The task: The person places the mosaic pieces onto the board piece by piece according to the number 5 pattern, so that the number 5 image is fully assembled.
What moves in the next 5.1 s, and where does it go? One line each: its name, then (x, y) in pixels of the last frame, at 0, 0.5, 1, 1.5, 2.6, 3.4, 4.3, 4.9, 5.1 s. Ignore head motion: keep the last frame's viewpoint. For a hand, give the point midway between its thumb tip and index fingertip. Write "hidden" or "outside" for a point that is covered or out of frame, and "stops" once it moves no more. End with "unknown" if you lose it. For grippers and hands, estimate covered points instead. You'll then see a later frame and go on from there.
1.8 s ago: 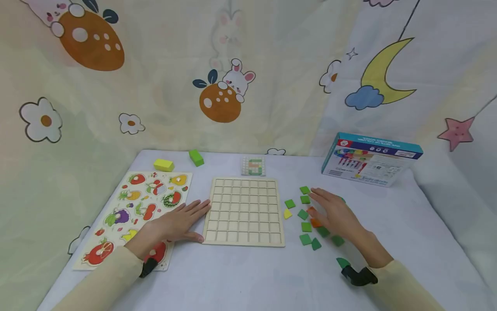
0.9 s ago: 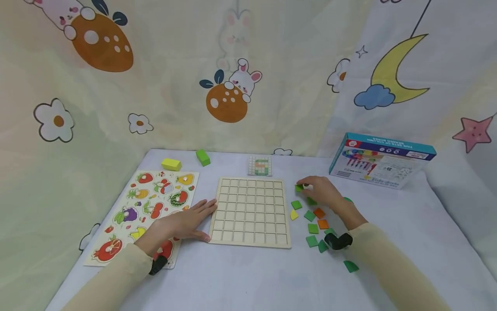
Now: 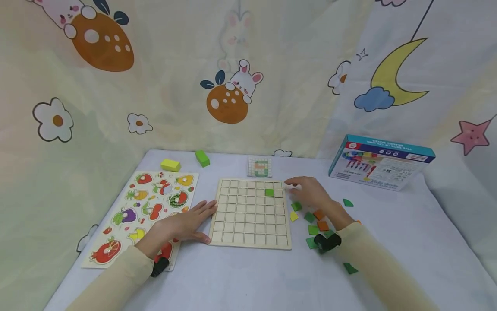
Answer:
light green square tile: (311, 202) (311, 202) (279, 189) (260, 192) stops
light green square tile: (296, 206) (296, 206) (296, 206) hidden (296, 206) (253, 191) stops
right hand: (289, 188) (311, 203) (278, 191) (257, 192) (298, 207) (253, 191) (253, 191) (320, 189) (343, 199)

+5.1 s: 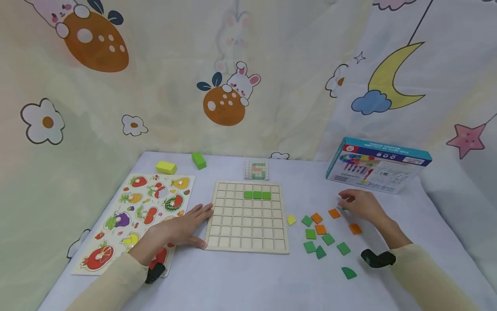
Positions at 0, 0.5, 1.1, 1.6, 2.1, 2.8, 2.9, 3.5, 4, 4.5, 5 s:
dark green quarter-circle tile: (343, 206) (344, 203) (265, 188) (238, 194) stops
orange square tile: (317, 218) (317, 218) (317, 218) (317, 218) (317, 218) (317, 218) (317, 218) (317, 217) (270, 198) (238, 201) (238, 202)
right hand: (340, 202) (344, 206) (265, 190) (237, 196) (237, 195) (311, 204) (315, 211) (316, 217) (269, 199) (236, 203) (236, 202)

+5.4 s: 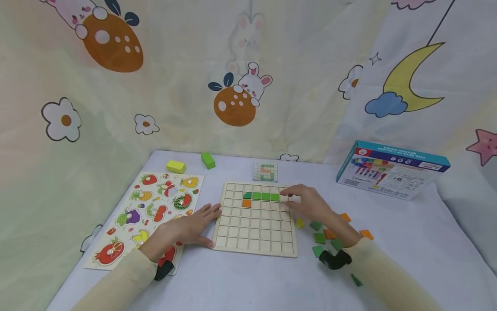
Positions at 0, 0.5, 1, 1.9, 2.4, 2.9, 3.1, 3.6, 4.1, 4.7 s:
orange square tile: (345, 217) (344, 217) (326, 207) (246, 212) stops
orange square tile: (329, 234) (329, 234) (329, 234) (329, 234) (329, 234) (329, 234) (329, 234) (330, 231) (313, 216) (257, 210)
right hand: (285, 200) (344, 219) (327, 207) (243, 212) (244, 212) (297, 210) (321, 222) (328, 231) (311, 218) (253, 212)

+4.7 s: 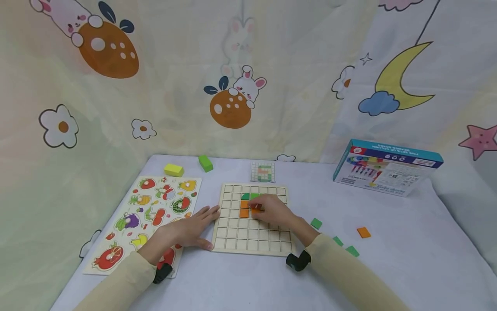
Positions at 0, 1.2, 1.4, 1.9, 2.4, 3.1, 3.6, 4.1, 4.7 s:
orange square tile: (363, 232) (363, 232) (363, 232) (364, 232) (302, 214) (263, 214) stops
right hand: (251, 212) (313, 209) (347, 222) (361, 234) (301, 216) (261, 216) (268, 212) (298, 226) (301, 225)

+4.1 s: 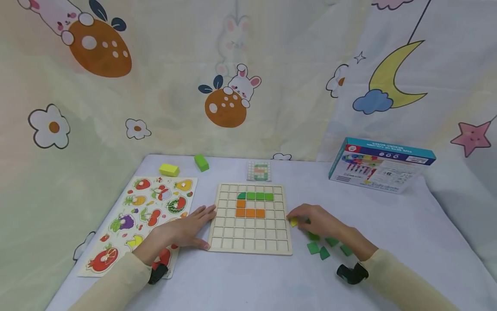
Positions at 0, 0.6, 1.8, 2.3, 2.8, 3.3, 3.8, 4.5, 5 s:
yellow quarter-circle tile: (294, 222) (298, 221) (268, 213) stops
green square tile: (312, 222) (312, 222) (312, 222) (312, 222) (312, 218) (283, 216) (270, 222) stops
right hand: (294, 224) (297, 224) (266, 214) (309, 213) (313, 218) (284, 217) (270, 224) (316, 215) (331, 239)

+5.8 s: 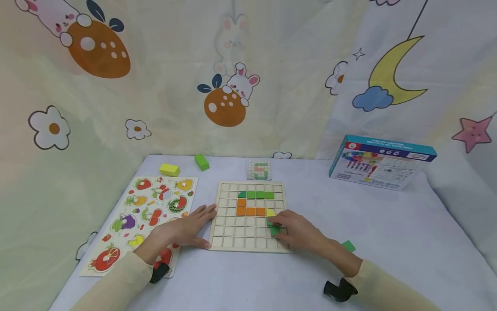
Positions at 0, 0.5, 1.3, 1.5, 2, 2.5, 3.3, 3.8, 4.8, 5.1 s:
dark green quarter-circle tile: (324, 251) (324, 251) (324, 251) (324, 251) (324, 251) (324, 251) (324, 239) (274, 238) (271, 242) (271, 243)
right hand: (274, 231) (269, 233) (299, 215) (312, 221) (316, 234) (316, 233) (320, 236) (270, 239) stops

